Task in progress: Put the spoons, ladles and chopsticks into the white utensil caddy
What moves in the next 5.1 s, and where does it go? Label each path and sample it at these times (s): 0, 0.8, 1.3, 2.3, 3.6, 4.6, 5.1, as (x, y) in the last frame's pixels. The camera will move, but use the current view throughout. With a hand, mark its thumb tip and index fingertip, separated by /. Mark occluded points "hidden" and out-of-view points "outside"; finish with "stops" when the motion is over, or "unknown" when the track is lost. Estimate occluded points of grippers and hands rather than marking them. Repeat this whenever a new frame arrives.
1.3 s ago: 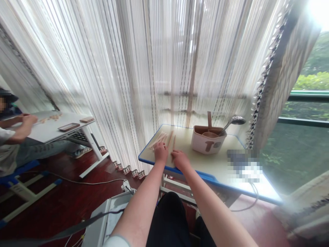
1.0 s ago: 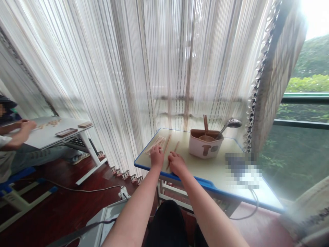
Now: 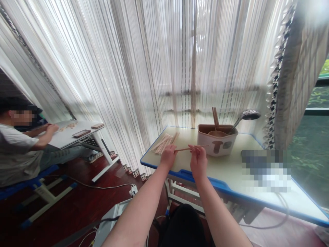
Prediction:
brown wooden chopstick: (184, 150) (185, 148) (178, 120) (238, 93) (228, 102) (217, 121) (217, 118)
left hand: (177, 152)/(178, 146) (179, 151)/(182, 149) (181, 137)/(181, 135) (229, 110)/(230, 108) (219, 107)/(219, 106) (217, 110)/(216, 109) (213, 103)/(209, 99)
right hand: (194, 151)/(194, 148) (198, 148)/(197, 146) (178, 115)/(176, 115) (241, 94)/(237, 92) (229, 101)/(227, 100) (220, 122)/(219, 124) (222, 119)/(224, 122)

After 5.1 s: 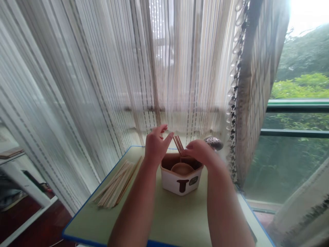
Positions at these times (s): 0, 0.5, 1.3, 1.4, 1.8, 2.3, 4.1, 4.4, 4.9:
brown wooden chopstick: (129, 180) (129, 180) (128, 180) (129, 180) (142, 180) (136, 178) (129, 202) (129, 199) (131, 199)
brown wooden chopstick: hidden hidden hidden hidden (142, 180) (136, 179) (133, 195) stops
left hand: (172, 134)/(168, 127) (123, 189)/(123, 176) (122, 199)/(127, 195) (124, 197)/(126, 195) (132, 196)/(131, 194) (124, 198)/(129, 193) unknown
right hand: (185, 151)/(188, 152) (135, 192)/(134, 192) (156, 210)/(156, 205) (156, 210)/(156, 206) (156, 209)/(156, 206) (156, 210)/(155, 206) (150, 224)/(151, 216) (150, 224)/(149, 219) (151, 216)/(148, 214)

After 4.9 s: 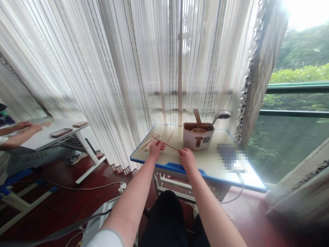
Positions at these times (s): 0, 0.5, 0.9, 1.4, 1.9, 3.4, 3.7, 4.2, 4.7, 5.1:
brown wooden chopstick: (167, 145) (187, 125) (201, 101) (202, 102) (200, 103) (200, 116) stops
left hand: (163, 141)/(163, 143) (187, 120)/(185, 120) (204, 97)/(201, 98) (205, 101)/(203, 100) (205, 101)/(202, 100) (201, 106)/(201, 106) (201, 107)/(201, 106) (191, 102)/(191, 103) (167, 133)/(166, 132) (161, 145)/(163, 145)
right hand: (180, 152)/(177, 153) (196, 138)/(193, 137) (205, 115)/(204, 115) (206, 117)/(205, 118) (204, 118)/(203, 119) (203, 120)/(202, 121) (203, 121)/(203, 123) (203, 112)/(201, 110) (182, 129)/(180, 126) (185, 156)/(184, 152)

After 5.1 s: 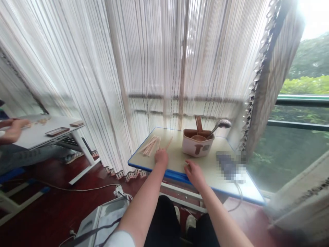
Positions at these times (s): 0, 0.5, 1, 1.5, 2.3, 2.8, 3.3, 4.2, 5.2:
brown wooden chopstick: (169, 144) (171, 157) (173, 157) (165, 150) (153, 177) (167, 153) (190, 131) (209, 104) (211, 110)
left hand: (162, 152)/(164, 152) (163, 157)/(164, 155) (163, 155)/(164, 153) (161, 155)/(162, 153) (152, 171)/(156, 165) (169, 149)/(171, 147) (188, 129)/(188, 129) (206, 107)/(201, 105) (208, 111)/(209, 109)
right hand: (187, 167)/(186, 162) (188, 171)/(189, 161) (180, 171)/(179, 158) (181, 159)/(180, 149) (177, 164)/(172, 160) (178, 159)/(177, 157) (188, 155)/(186, 151) (209, 121)/(207, 124) (209, 125)/(207, 127)

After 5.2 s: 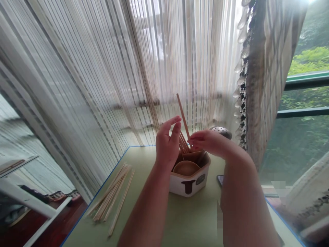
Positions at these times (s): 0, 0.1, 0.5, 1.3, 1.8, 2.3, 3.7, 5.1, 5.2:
brown wooden chopstick: (184, 120) (181, 122) (181, 129) (182, 135) (186, 139) stops
pale wooden chopstick: (122, 202) (122, 202) (122, 202) (122, 202) (122, 202) (122, 202) (122, 189) (121, 182) (123, 179)
left hand: (179, 123)/(181, 118) (179, 123)/(182, 119) (180, 127)/(181, 125) (180, 127)/(178, 124) (184, 129)/(181, 127) (182, 129)/(179, 124) (119, 197)/(120, 192) (112, 202)/(118, 194) (113, 202)/(119, 193)
right hand: (189, 142)/(188, 144) (190, 145)/(188, 145) (188, 142)/(186, 142) (187, 143)/(185, 143) (191, 143)/(187, 143) (191, 144)/(188, 145) (135, 196)/(138, 189) (150, 215)/(148, 210) (152, 212)/(149, 209)

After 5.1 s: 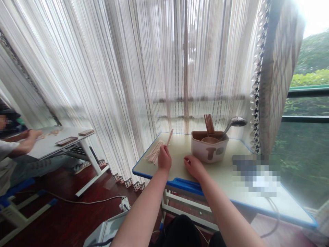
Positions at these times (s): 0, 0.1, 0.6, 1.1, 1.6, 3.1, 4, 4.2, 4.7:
pale wooden chopstick: (169, 141) (170, 140) (172, 144) (170, 145) (173, 146) (207, 118) (208, 126) (208, 127) (206, 129)
left hand: (166, 147)/(167, 146) (167, 148)/(168, 146) (169, 147)/(169, 147) (171, 148)/(171, 148) (176, 150)/(175, 149) (204, 129)/(205, 128) (208, 134)/(208, 133) (206, 134)/(207, 134) (207, 135)/(207, 136)
right hand: (186, 160)/(184, 159) (187, 159)/(184, 159) (188, 159)/(185, 158) (186, 160)/(184, 157) (183, 162)/(181, 162) (208, 116)/(206, 118) (206, 121)/(205, 123) (207, 123)/(207, 126) (205, 124)/(202, 121)

